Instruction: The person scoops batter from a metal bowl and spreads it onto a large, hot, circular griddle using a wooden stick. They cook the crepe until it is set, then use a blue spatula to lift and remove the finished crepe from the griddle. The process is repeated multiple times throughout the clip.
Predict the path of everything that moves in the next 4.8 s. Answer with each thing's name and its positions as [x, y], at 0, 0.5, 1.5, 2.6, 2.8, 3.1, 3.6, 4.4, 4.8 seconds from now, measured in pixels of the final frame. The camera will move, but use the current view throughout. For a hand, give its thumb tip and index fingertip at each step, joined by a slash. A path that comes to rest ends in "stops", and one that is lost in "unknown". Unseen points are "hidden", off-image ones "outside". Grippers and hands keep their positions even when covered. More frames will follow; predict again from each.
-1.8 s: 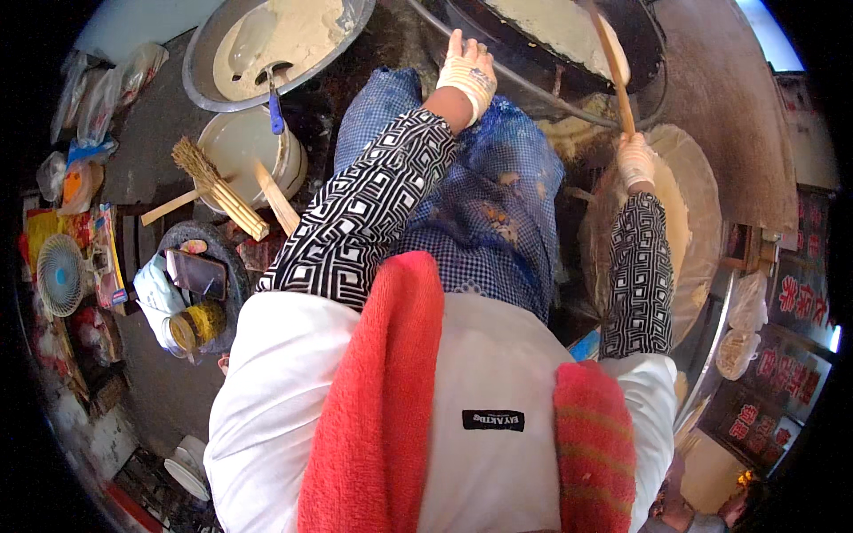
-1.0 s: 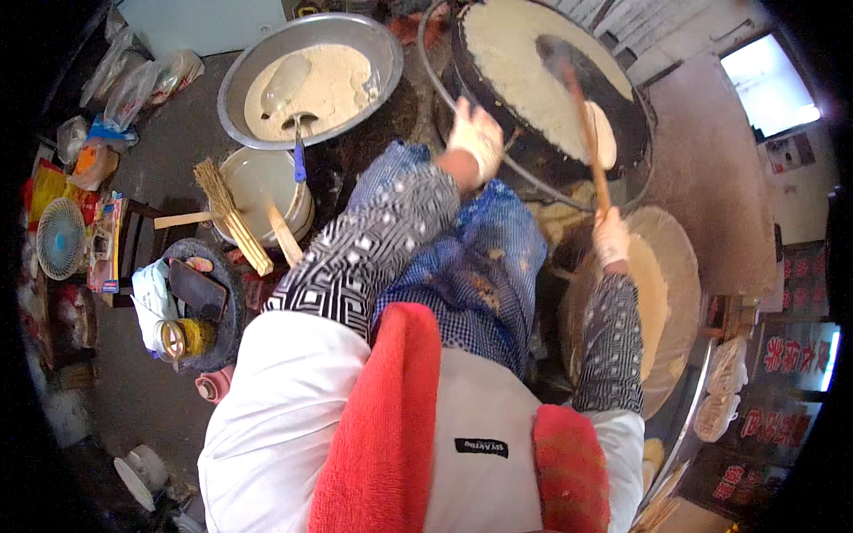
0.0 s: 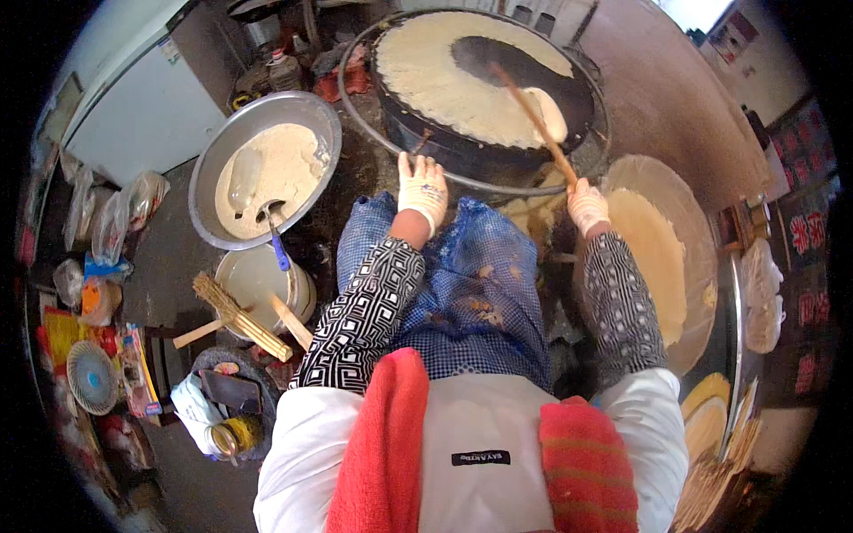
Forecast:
thin wooden spreading stick: [537, 123] [557, 124] [534, 121] [560, 131] [529, 128] [517, 123] [544, 125] [521, 189] [519, 134]
large round rotating griddle with ring handle: [480, 85] [487, 86] [476, 86] [484, 101] [476, 108] [474, 102] [476, 107] stops
left hand: [436, 182]/[435, 163] [410, 183]/[403, 151] [422, 182]/[417, 161] [445, 191]/[446, 165] [427, 185]/[424, 162] [431, 177]/[418, 156] [431, 182]/[429, 160] [460, 205]/[457, 171] [433, 195]/[433, 164]
right hand: [571, 186]/[581, 189] [579, 189]/[587, 193] [571, 184]/[581, 187] [585, 193]/[593, 195] [569, 191]/[577, 195] [559, 189]/[569, 188] [572, 183]/[581, 187] [569, 263]/[577, 262] [558, 193]/[569, 191]

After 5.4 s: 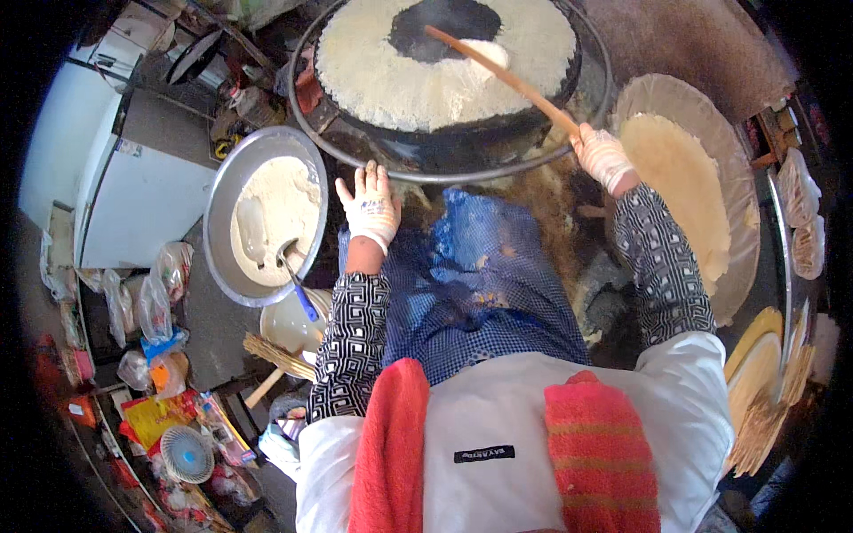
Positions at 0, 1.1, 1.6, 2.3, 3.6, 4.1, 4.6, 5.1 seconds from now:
thin wooden spreading stick: [509, 77] [499, 70] [505, 80] [494, 65] [489, 60] [506, 62] [486, 62] [499, 68]
large round rotating griddle with ring handle: [448, 59] [428, 48] [422, 57] [445, 43] [433, 50] [439, 63] [433, 56] [435, 53]
left hand: [393, 198]/[378, 167] [426, 204]/[410, 171] [388, 188]/[380, 167] [451, 210]/[434, 174] [439, 198]/[421, 168] [389, 188]/[373, 164] [333, 180]/[321, 155] [409, 208]/[393, 175]
right hand: [574, 137]/[583, 138] [566, 129]/[575, 129] [570, 142]/[580, 142] [544, 118]/[553, 121] [542, 113]/[552, 115] [558, 117]/[563, 121] [533, 110]/[542, 113] [548, 115]/[559, 119]

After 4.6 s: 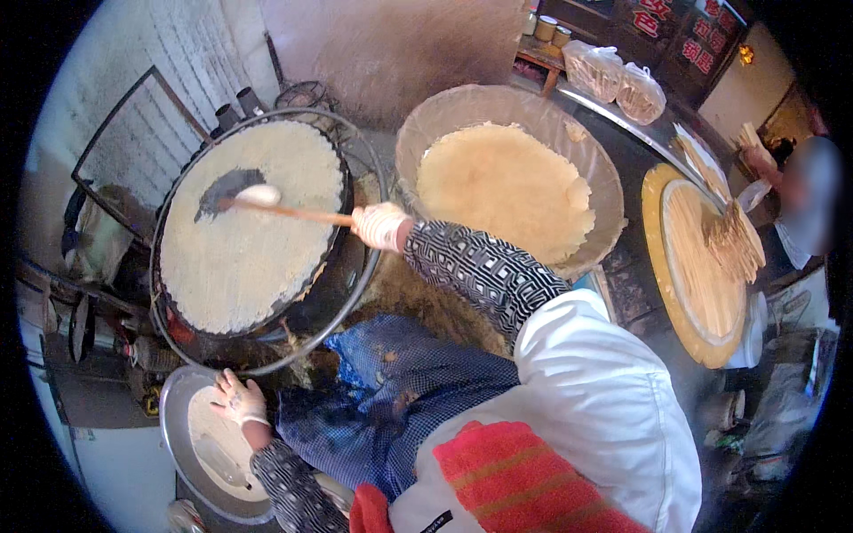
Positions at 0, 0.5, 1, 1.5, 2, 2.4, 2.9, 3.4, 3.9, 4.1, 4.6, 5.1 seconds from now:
thin wooden spreading stick: [296, 213] [308, 210] [295, 225] [296, 204] [312, 187] [304, 187] [311, 189] [302, 203] [320, 191] [316, 211] [329, 203] [268, 264]
left hand: [249, 386]/[225, 371] [321, 372]/[290, 355] [277, 386]/[251, 375] [340, 352]/[311, 337] [287, 367]/[271, 356] [248, 373]/[239, 364] [334, 335]/[315, 319] [295, 366]/[278, 355] [271, 369]/[243, 357] [333, 347]/[309, 327] [281, 370]/[275, 365] [227, 372]/[229, 372]
right hand: [355, 228]/[364, 223] [369, 222]/[379, 217] [362, 229]/[373, 224] [368, 216]/[376, 208] [386, 197]/[394, 187] [369, 196]/[380, 187] [385, 200]/[392, 189] [385, 206]/[393, 202] [393, 201]/[402, 200] [392, 216]/[401, 210] [410, 206]/[417, 199] [350, 293]/[347, 283]

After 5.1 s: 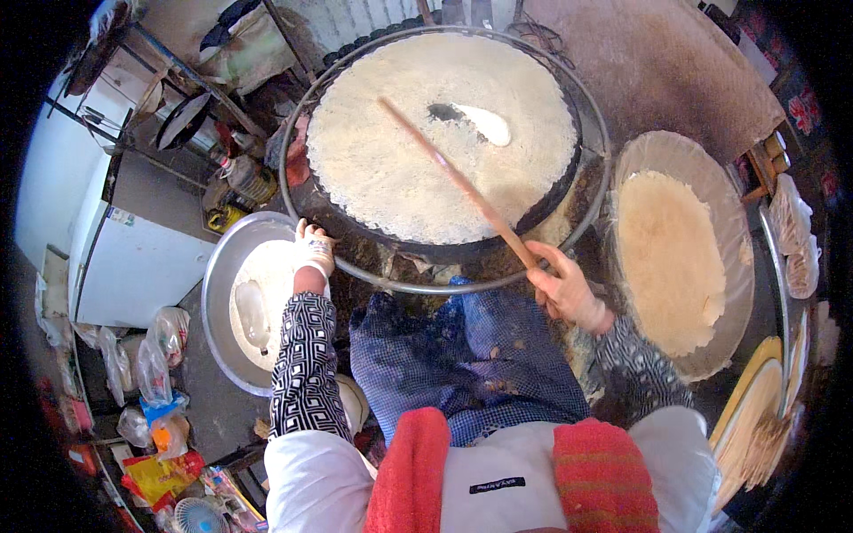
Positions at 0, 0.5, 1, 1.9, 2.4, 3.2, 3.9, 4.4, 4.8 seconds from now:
thin wooden spreading stick: [462, 184] [521, 204] [494, 196] [512, 204] [471, 202] [451, 194] [506, 141] [367, 219] [483, 176]
metal ladle with blue handle: [304, 372] [304, 372] [304, 372] [279, 383] [347, 178] [351, 215] [301, 346] [304, 329] [303, 340]
left hand: [325, 244]/[327, 245] [325, 241]/[327, 241] [508, 322]/[500, 287] [313, 417]/[284, 407] [374, 239]/[349, 212] [366, 235]/[380, 233] [311, 372]/[291, 357] [340, 317]/[320, 296] [321, 272]/[307, 235]
right hand: [533, 273]/[528, 256] [546, 284]/[543, 262] [520, 245]/[510, 229] [521, 260]/[514, 244] [501, 266]/[489, 252] [495, 279]/[490, 255] [540, 201]/[536, 185] [429, 272]/[425, 249] [515, 263]/[515, 238]

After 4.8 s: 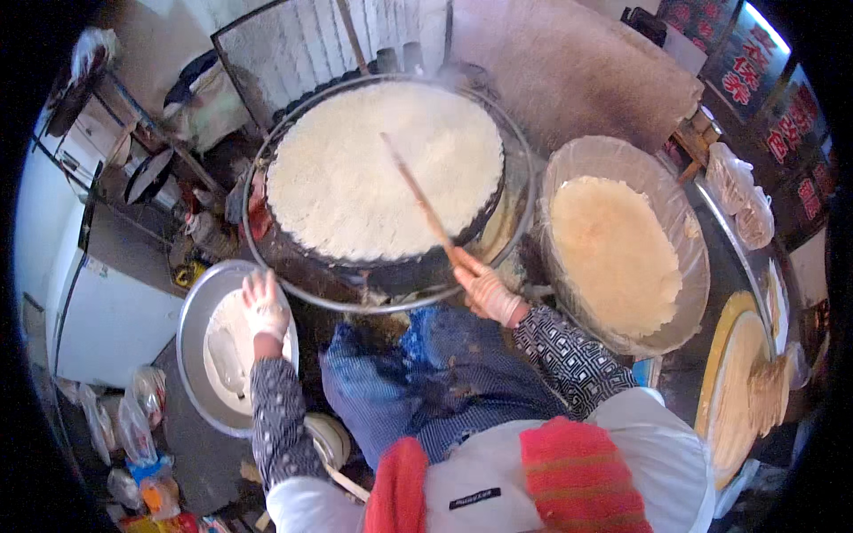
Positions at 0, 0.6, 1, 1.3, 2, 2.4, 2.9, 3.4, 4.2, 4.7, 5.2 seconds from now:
thin wooden spreading stick: [424, 203] [448, 194] [399, 213] [449, 163] [412, 220] [484, 153] [510, 114] [506, 213] [354, 434] [310, 425] [310, 425]
long flat wooden scraper: [346, 484] [346, 484] [346, 484] [346, 484] [346, 484] [346, 484] [346, 484] [346, 484] [324, 525] [325, 476] [377, 367]
left hand: [289, 306]/[275, 271] [448, 316]/[437, 286] [477, 301]/[465, 281] [491, 295]/[475, 274] [417, 297]/[413, 293] [331, 302]/[331, 303] [294, 278]/[298, 279] [375, 304]/[373, 303] [363, 520]/[348, 499] [395, 425]/[369, 407] [443, 388]/[446, 350]
right hand: [461, 274]/[459, 254] [483, 258]/[481, 237] [462, 273]/[455, 249] [493, 216]/[483, 195] [474, 284]/[459, 257] [534, 209]/[526, 188] [534, 155]/[534, 140] [552, 278]/[546, 254] [402, 436]/[391, 421] [395, 422]/[386, 407] [531, 396]/[518, 368]

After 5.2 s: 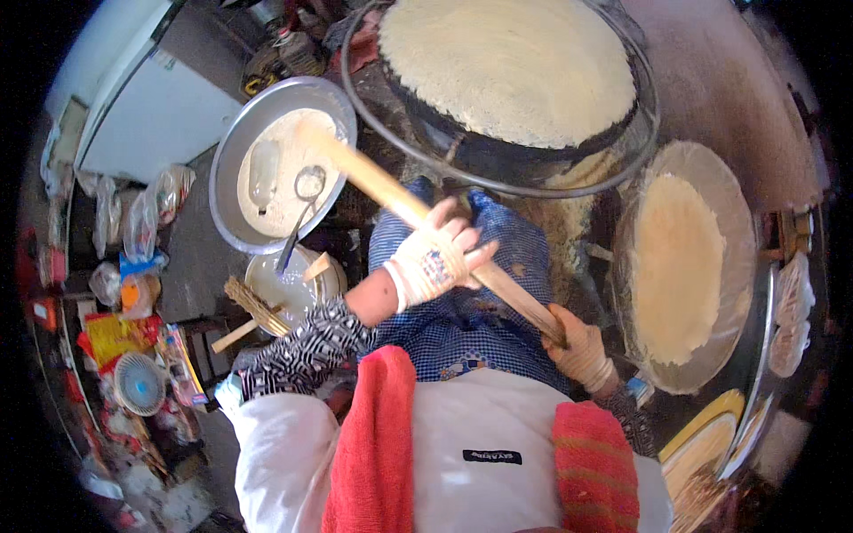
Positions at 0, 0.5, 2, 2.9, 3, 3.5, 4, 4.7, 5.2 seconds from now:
long flat wooden scraper: [433, 224] [618, 199] [558, 188] [563, 133] [612, 131] [496, 149] [568, 195] [425, 164] [571, 152]
large round rotating griddle with ring handle: [507, 73] [507, 73] [507, 73] [511, 63] [514, 62] [542, 54] [525, 62] [521, 61] [513, 62]
left hand: [476, 285]/[499, 248] [610, 219]/[633, 179] [551, 186]/[575, 136] [405, 168]/[400, 139] [414, 176]/[406, 151] [529, 242]/[537, 210] [563, 177]/[584, 133] [426, 150]/[418, 91] [564, 127]/[574, 90]
right hand: [547, 340]/[552, 305] [595, 328]/[606, 309] [557, 293]/[556, 275] [594, 237]/[609, 210] [613, 234]/[628, 211] [555, 287]/[562, 257] [576, 308]/[576, 288] [499, 262]/[508, 229] [586, 239]/[579, 225]

